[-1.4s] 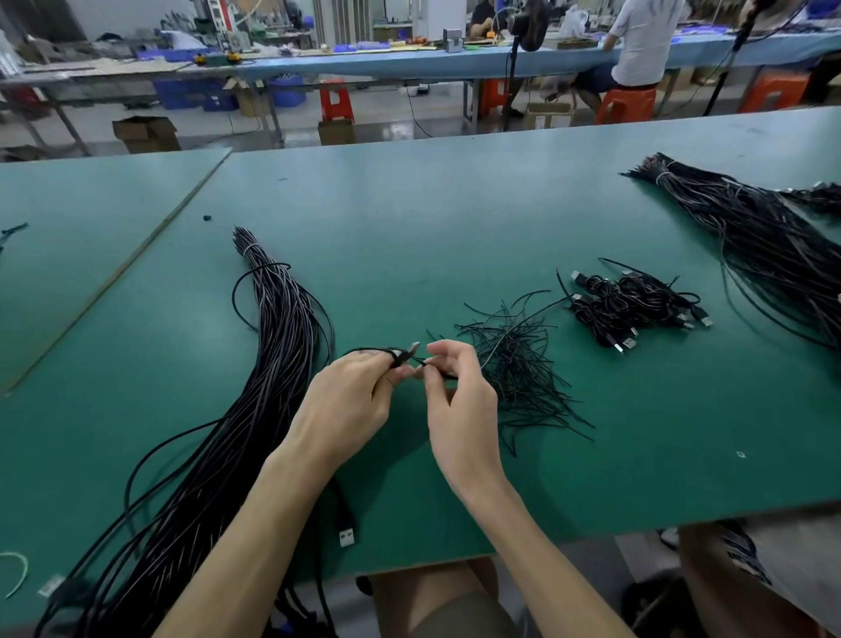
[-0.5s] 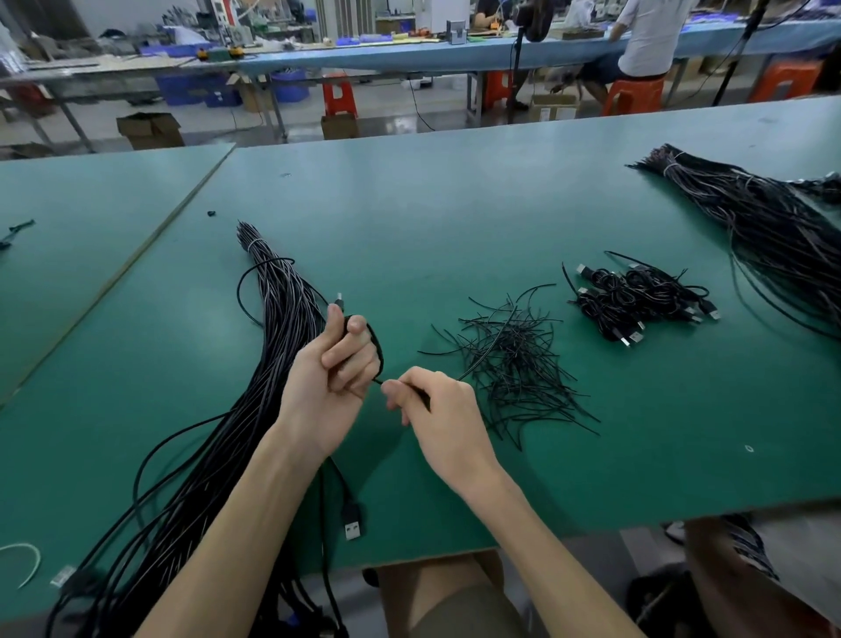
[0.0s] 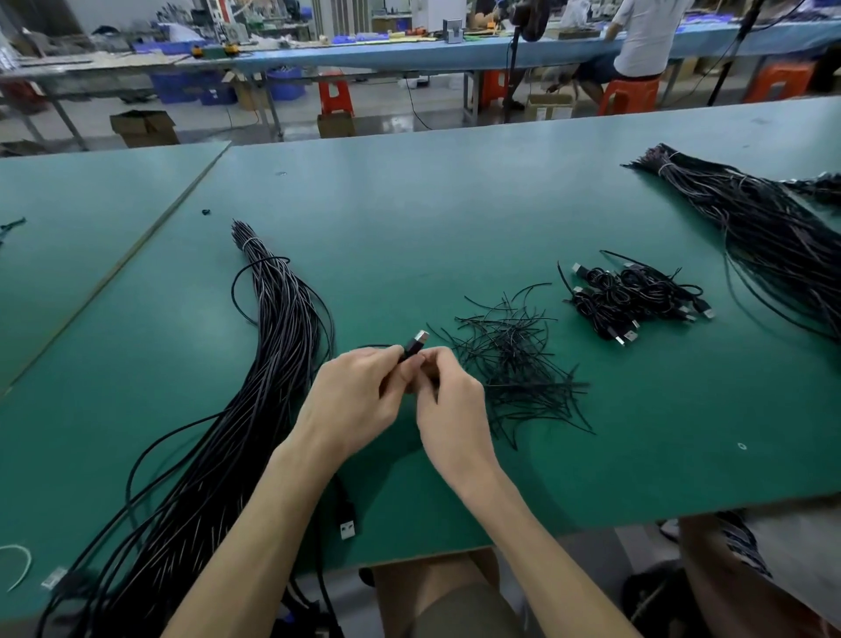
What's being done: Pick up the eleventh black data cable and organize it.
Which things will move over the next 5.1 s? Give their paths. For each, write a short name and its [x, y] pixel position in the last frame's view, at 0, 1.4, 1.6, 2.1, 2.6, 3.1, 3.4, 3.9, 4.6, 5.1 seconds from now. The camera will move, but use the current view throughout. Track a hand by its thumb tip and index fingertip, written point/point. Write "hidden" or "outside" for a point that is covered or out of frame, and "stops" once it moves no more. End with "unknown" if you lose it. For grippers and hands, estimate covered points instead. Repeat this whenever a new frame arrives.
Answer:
black USB data cable: [405, 354] [405, 349] [396, 340] [393, 347] [391, 333] [406, 347] [408, 347] [409, 354] [400, 347] [396, 345]
left hand: [412, 357]/[389, 383] [414, 353]/[403, 382] [401, 345]/[393, 366] [383, 325]/[411, 338] [393, 335]/[411, 344] [406, 350]/[426, 359] [405, 355]/[423, 352] [405, 361]/[413, 360] [404, 348]/[406, 358] [401, 345]/[407, 352]
right hand: [419, 368]/[409, 366] [432, 362]/[414, 378] [428, 360]/[407, 348] [404, 367]/[390, 367] [391, 365]/[415, 353] [395, 375]/[397, 335] [403, 377]/[409, 333] [403, 382]/[409, 331] [405, 371]/[415, 326] [406, 365]/[398, 337]

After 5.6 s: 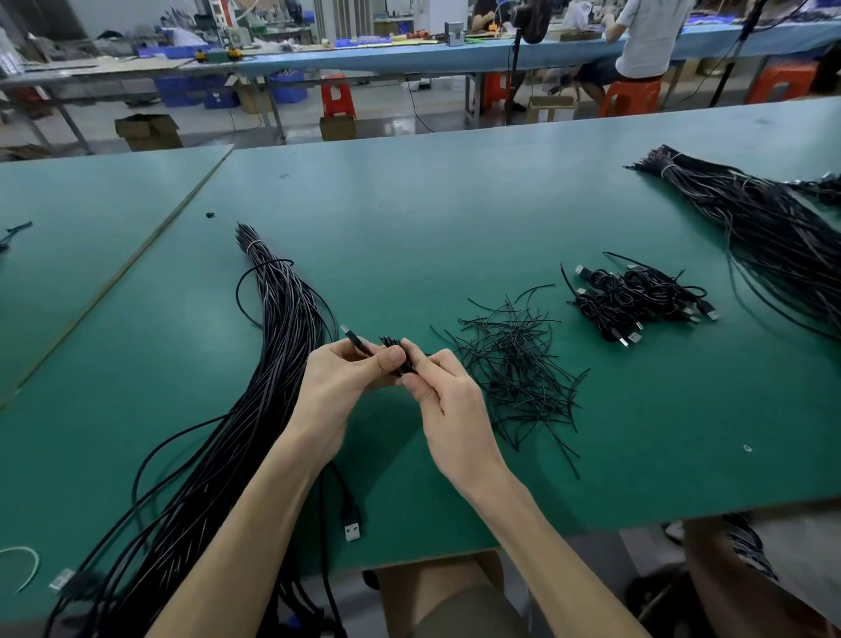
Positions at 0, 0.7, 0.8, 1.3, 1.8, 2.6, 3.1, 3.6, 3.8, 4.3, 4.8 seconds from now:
left hand: [403, 353]/[397, 357] [410, 360]/[411, 354] [408, 360]/[411, 356] [415, 362]/[412, 374] [411, 362]/[410, 380] [402, 358]/[408, 356] [403, 353]/[409, 349] [400, 359]/[419, 354] [397, 351]/[411, 359] [387, 344]/[398, 349] [385, 346]/[392, 353]
right hand: [413, 373]/[411, 335] [423, 373]/[420, 331] [423, 375]/[422, 331] [424, 381]/[417, 332] [416, 385]/[415, 335] [402, 372]/[413, 334] [416, 369]/[396, 345] [408, 374]/[384, 392] [408, 374]/[392, 399] [404, 375]/[399, 346] [457, 367]/[468, 350]

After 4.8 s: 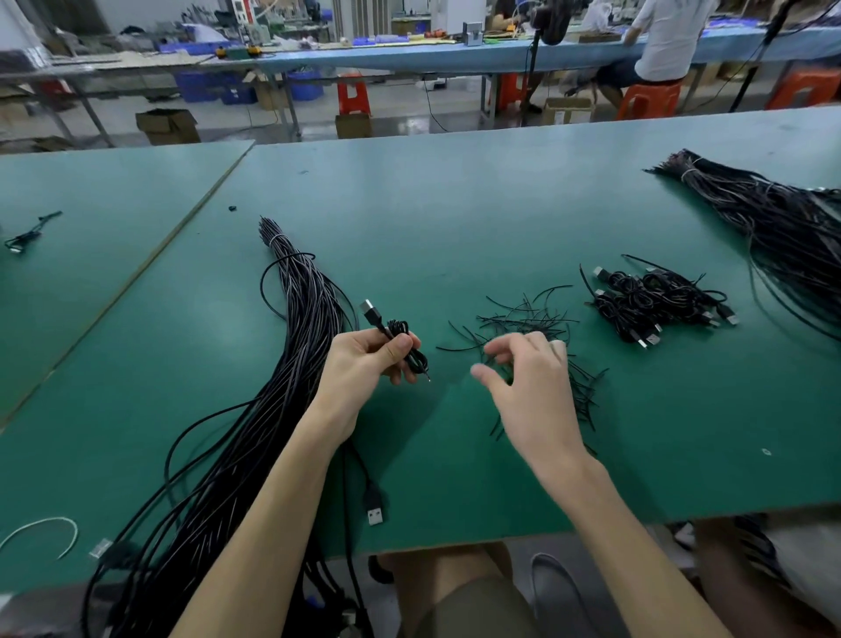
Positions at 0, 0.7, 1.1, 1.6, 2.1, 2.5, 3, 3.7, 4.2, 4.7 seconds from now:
black USB data cable: [406, 346] [409, 345] [403, 339] [409, 334] [421, 337] [421, 338] [421, 339] [420, 341] stops
black twist tie: [459, 350] [456, 348] [442, 317] [425, 336] [435, 336] [437, 336] [431, 334] [426, 332] hidden hidden
left hand: [407, 339]/[414, 346] [413, 339]/[418, 346] [407, 332]/[415, 342] [415, 336]/[418, 332] [423, 336]/[428, 335] [422, 336]/[429, 336] [423, 330]/[429, 338] [421, 336]/[429, 342] [425, 337]/[427, 354] [420, 340]/[426, 352]
right hand: [477, 363]/[488, 346] [467, 338]/[473, 342] [455, 324]/[459, 327] [428, 351]/[445, 344] [415, 352]/[437, 315] [423, 351]/[448, 316] [427, 352]/[441, 327] [430, 351]/[429, 336] [428, 354]/[424, 326] [431, 360]/[427, 334]

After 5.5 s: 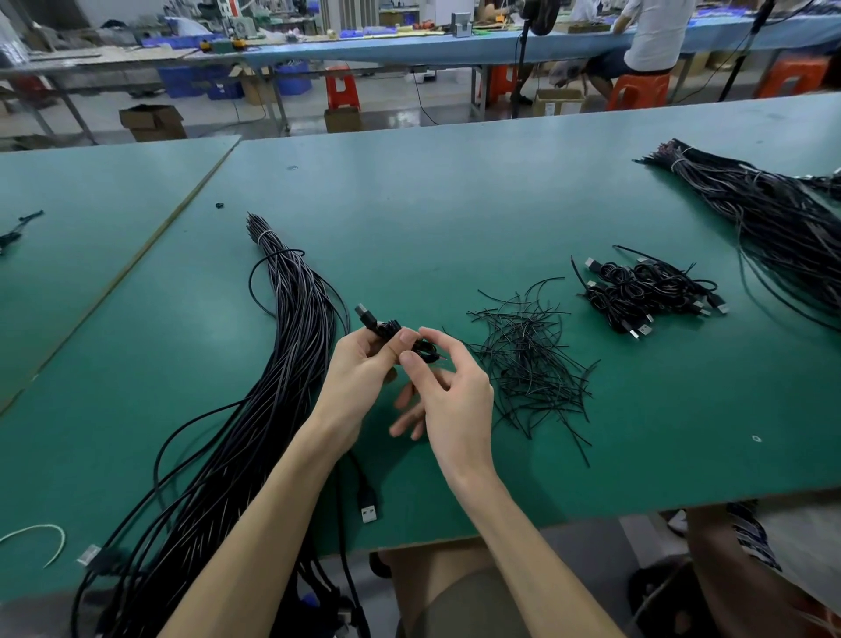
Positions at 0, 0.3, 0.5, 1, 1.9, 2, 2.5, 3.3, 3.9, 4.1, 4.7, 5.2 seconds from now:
black USB data cable: [407, 339] [413, 338] [412, 339] [411, 343] [414, 343] [414, 342] [416, 339] [428, 350] [424, 353] [432, 358] stops
left hand: [411, 328]/[417, 339] [408, 330]/[423, 337] [411, 330]/[425, 340] [420, 331]/[418, 369] [415, 336]/[431, 349] [415, 336]/[432, 347] [401, 319]/[412, 338] [424, 363]/[434, 340] [407, 348]/[424, 347] [412, 352]/[429, 355] [420, 353]/[431, 357] [420, 354]/[432, 359]
right hand: [409, 350]/[417, 329] [406, 347]/[411, 351] [405, 346]/[415, 343] [417, 350]/[443, 299] [409, 351]/[401, 373] [412, 348]/[406, 381] [417, 347]/[401, 373] [436, 347]/[425, 378] [426, 339]/[430, 345] [428, 345]/[435, 326] [431, 346]/[439, 325] [436, 341]/[430, 338]

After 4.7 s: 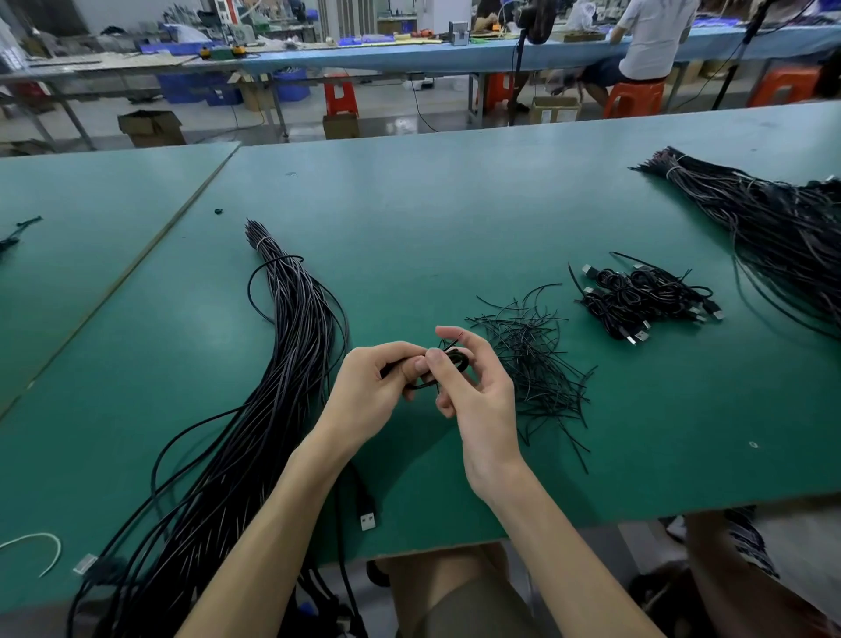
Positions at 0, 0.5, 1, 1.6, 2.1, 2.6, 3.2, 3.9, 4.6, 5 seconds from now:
black USB data cable: [435, 364] [434, 364] [433, 359] [432, 360] [430, 359] [432, 356] [430, 360] [417, 344] [420, 355] [417, 356]
black twist tie: [444, 345] [451, 347] [444, 341] [442, 343] [446, 343] [445, 342] [433, 342] [419, 341] stops
left hand: [419, 360]/[430, 364] [419, 361]/[431, 366] [420, 352]/[435, 354] [434, 378]/[441, 358] [427, 353]/[440, 353] [424, 351]/[435, 346] [421, 350]/[435, 346] [403, 337]/[419, 333] [412, 352]/[428, 355] [407, 350]/[421, 356]
right hand: [430, 353]/[438, 332] [435, 348]/[429, 345] [422, 360]/[423, 350] [441, 355]/[435, 369] [441, 353]/[428, 365] [441, 350]/[425, 366] [446, 342]/[424, 372] [425, 358]/[427, 361] [433, 359]/[440, 347] [428, 368]/[440, 355]

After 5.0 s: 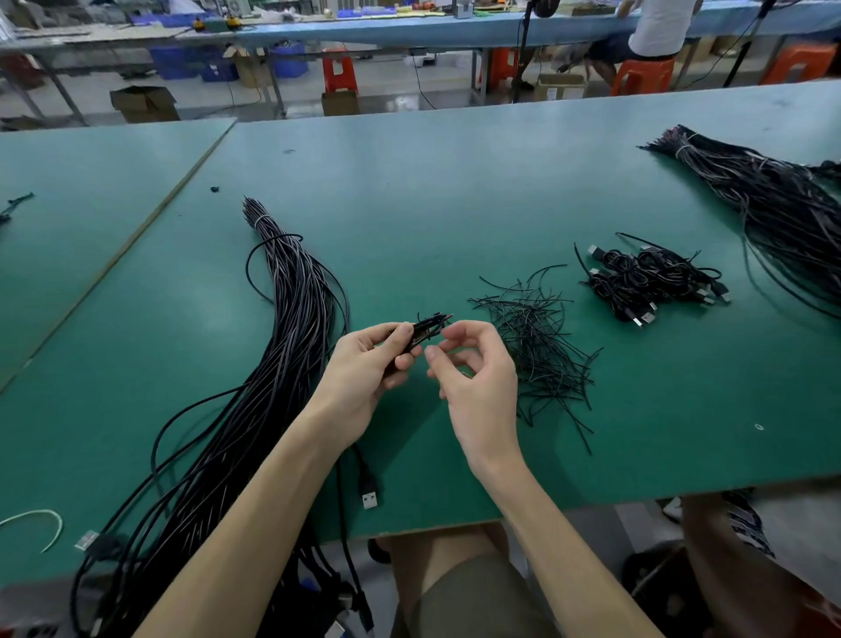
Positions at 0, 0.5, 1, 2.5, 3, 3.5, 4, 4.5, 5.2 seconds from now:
black USB data cable: [419, 335] [420, 338] [421, 338] [434, 344] [434, 350] [428, 355] [430, 354] [429, 366] [414, 349]
black twist tie: [420, 325] [421, 329] [424, 331] [443, 327] hidden hidden hidden hidden hidden
left hand: [409, 329]/[424, 336] [413, 336]/[429, 345] [416, 335]/[432, 344] [430, 338]/[447, 341] [426, 345]/[445, 349] [417, 351]/[432, 356] [423, 351]/[444, 346] [443, 372]/[449, 348] [421, 347]/[438, 341]
right hand: [430, 347]/[443, 334] [428, 345]/[433, 332] [433, 345]/[441, 353] [434, 343]/[446, 325] [436, 352]/[443, 345] [431, 358]/[443, 356] [445, 356]/[448, 361] [455, 355]/[453, 360] [438, 355]/[439, 361]

